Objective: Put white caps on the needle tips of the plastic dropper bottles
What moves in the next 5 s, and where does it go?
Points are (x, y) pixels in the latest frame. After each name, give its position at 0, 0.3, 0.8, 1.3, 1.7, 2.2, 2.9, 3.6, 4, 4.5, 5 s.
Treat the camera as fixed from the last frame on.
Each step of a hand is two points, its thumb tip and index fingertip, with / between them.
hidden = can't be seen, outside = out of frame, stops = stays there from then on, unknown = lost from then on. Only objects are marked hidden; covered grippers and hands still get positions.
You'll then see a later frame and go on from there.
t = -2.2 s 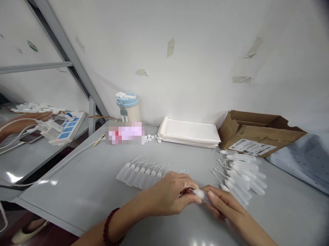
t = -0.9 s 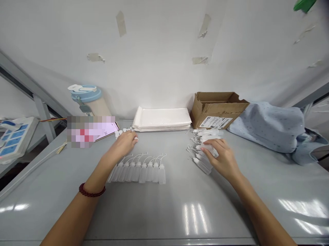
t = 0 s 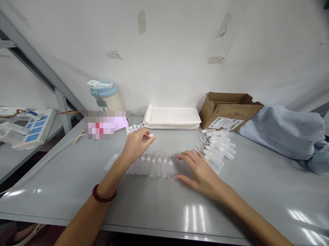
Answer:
translucent dropper bottle: (170, 170) (171, 171) (188, 159) (189, 159) (188, 158) (186, 159) (188, 163) (189, 162) (188, 163) (193, 165) (190, 165)
small white cap: (151, 135) (152, 137) (171, 156) (178, 155) (178, 157) (178, 157) (182, 161) stops
left hand: (154, 137)/(151, 136) (156, 138)/(154, 137) (177, 160)/(175, 158) (181, 155)/(184, 149) (182, 157)/(184, 155) (181, 162)/(181, 160) (186, 164)/(188, 162) (189, 166)/(188, 163) (186, 167)/(188, 165) (187, 164)/(188, 164) (183, 156)/(179, 168)
right hand: (177, 174)/(176, 159) (168, 182)/(165, 163) (186, 165)/(183, 149) (195, 156)/(183, 151) (193, 150)/(180, 155) (185, 158)/(179, 158) (185, 157)/(189, 171) (185, 157)/(189, 171) (183, 159)/(185, 171) (181, 164)/(181, 171) (182, 163)/(177, 168)

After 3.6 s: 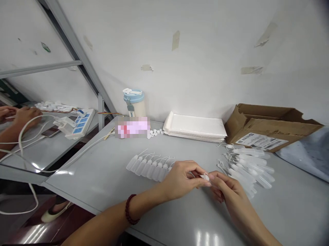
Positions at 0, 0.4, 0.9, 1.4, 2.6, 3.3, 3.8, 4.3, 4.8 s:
translucent dropper bottle: (212, 180) (210, 181) (217, 185) (214, 185) (210, 180) (213, 185) (212, 185) (210, 184) (209, 186)
left hand: (212, 186)/(211, 182) (209, 186)/(210, 184) (210, 182)/(211, 183) (205, 172)/(199, 185) (206, 181)/(208, 178) (204, 174)/(199, 186) (205, 182)/(209, 179) (206, 185)/(210, 181) (204, 174)/(203, 182)
right hand: (208, 174)/(211, 191) (205, 175)/(206, 190) (202, 181)/(201, 189) (204, 180)/(198, 184) (206, 176)/(206, 190) (203, 180)/(198, 186) (208, 172)/(212, 189) (206, 175)/(211, 190) (200, 183)/(195, 188)

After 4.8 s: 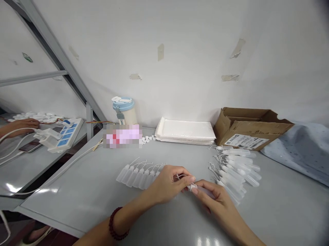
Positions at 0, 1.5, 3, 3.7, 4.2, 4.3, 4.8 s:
translucent dropper bottle: (200, 191) (201, 186) (202, 182) (203, 186) stops
small white cap: (192, 187) (193, 183) (194, 178) (196, 183) (195, 184) stops
left hand: (195, 179)/(195, 187) (197, 187)/(198, 188) (196, 182)/(197, 183) (196, 185)/(201, 186) (197, 188)/(200, 190) stops
right hand: (191, 189)/(188, 194) (196, 183)/(197, 197) (199, 179)/(202, 193) (201, 178)/(202, 196) (199, 179)/(204, 198) (200, 178)/(204, 198) (199, 181)/(203, 200)

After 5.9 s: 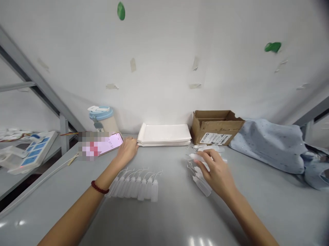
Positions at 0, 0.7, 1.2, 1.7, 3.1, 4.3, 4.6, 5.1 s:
translucent dropper bottle: (199, 158) (211, 152) (206, 159) hidden hidden hidden hidden hidden
translucent dropper bottle: (155, 191) (155, 191) (155, 191) (154, 192) (171, 175) (171, 180) (172, 179) (173, 178)
small white cap: (192, 156) (204, 150) hidden hidden hidden hidden hidden hidden
small white cap: hidden (138, 149) (138, 148) (141, 153) (165, 171) (165, 178) (167, 176) (167, 176)
left hand: (140, 145)/(139, 140) (140, 149)/(137, 151) (139, 148)/(137, 150) (144, 153)/(142, 154) (165, 171)/(166, 173) (167, 176)/(166, 183) (167, 178)/(169, 179) (168, 178)/(169, 181)
right hand: (198, 159)/(196, 155) (205, 153)/(205, 152) (198, 161)/(198, 158) (150, 204)/(150, 180) (169, 175)/(164, 173) (166, 177)/(168, 189) (167, 175)/(171, 186) (168, 175)/(171, 188)

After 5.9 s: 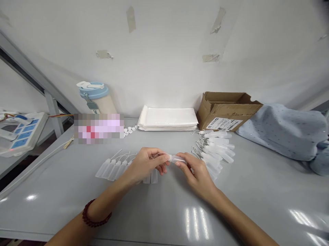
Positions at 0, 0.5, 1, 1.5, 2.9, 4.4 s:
translucent dropper bottle: (177, 159) (179, 158) (176, 159) (177, 160) (199, 143) (225, 142)
small white cap: (170, 158) (171, 157) (170, 157) (171, 159) (194, 136) (215, 139)
left hand: (170, 155)/(170, 163) (171, 156)/(171, 160) (172, 161)/(173, 160) (172, 158)/(174, 161) (132, 133)/(133, 129) (122, 142)/(124, 141)
right hand: (177, 160)/(173, 162) (177, 160)/(173, 161) (178, 154)/(183, 167) (180, 157)/(176, 164) (197, 147)/(195, 142) (221, 140)/(217, 139)

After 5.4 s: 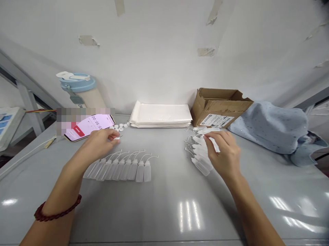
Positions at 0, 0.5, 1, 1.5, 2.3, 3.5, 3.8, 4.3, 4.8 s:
translucent dropper bottle: (148, 172) (148, 172) (153, 170) (162, 162) (163, 162) (169, 158) (171, 160) (169, 160) (174, 158)
small white cap: (117, 139) (140, 143) (144, 145) (156, 144) (161, 148) (163, 153) (165, 157) (163, 158) (168, 156)
left hand: (118, 139)/(119, 136) (143, 145)/(146, 142) (148, 147)/(148, 142) (157, 144)/(158, 142) (162, 148)/(162, 146) (165, 153)/(165, 153) (166, 155)/(166, 157) (163, 155)/(162, 165) (167, 159)/(164, 173)
right hand: (206, 139)/(201, 139) (138, 198)/(142, 163) (149, 182)/(149, 161) (162, 169)/(157, 152) (165, 166)/(158, 158) (167, 161)/(163, 160) (166, 162)/(164, 156) (165, 160)/(162, 156) (169, 157)/(165, 155)

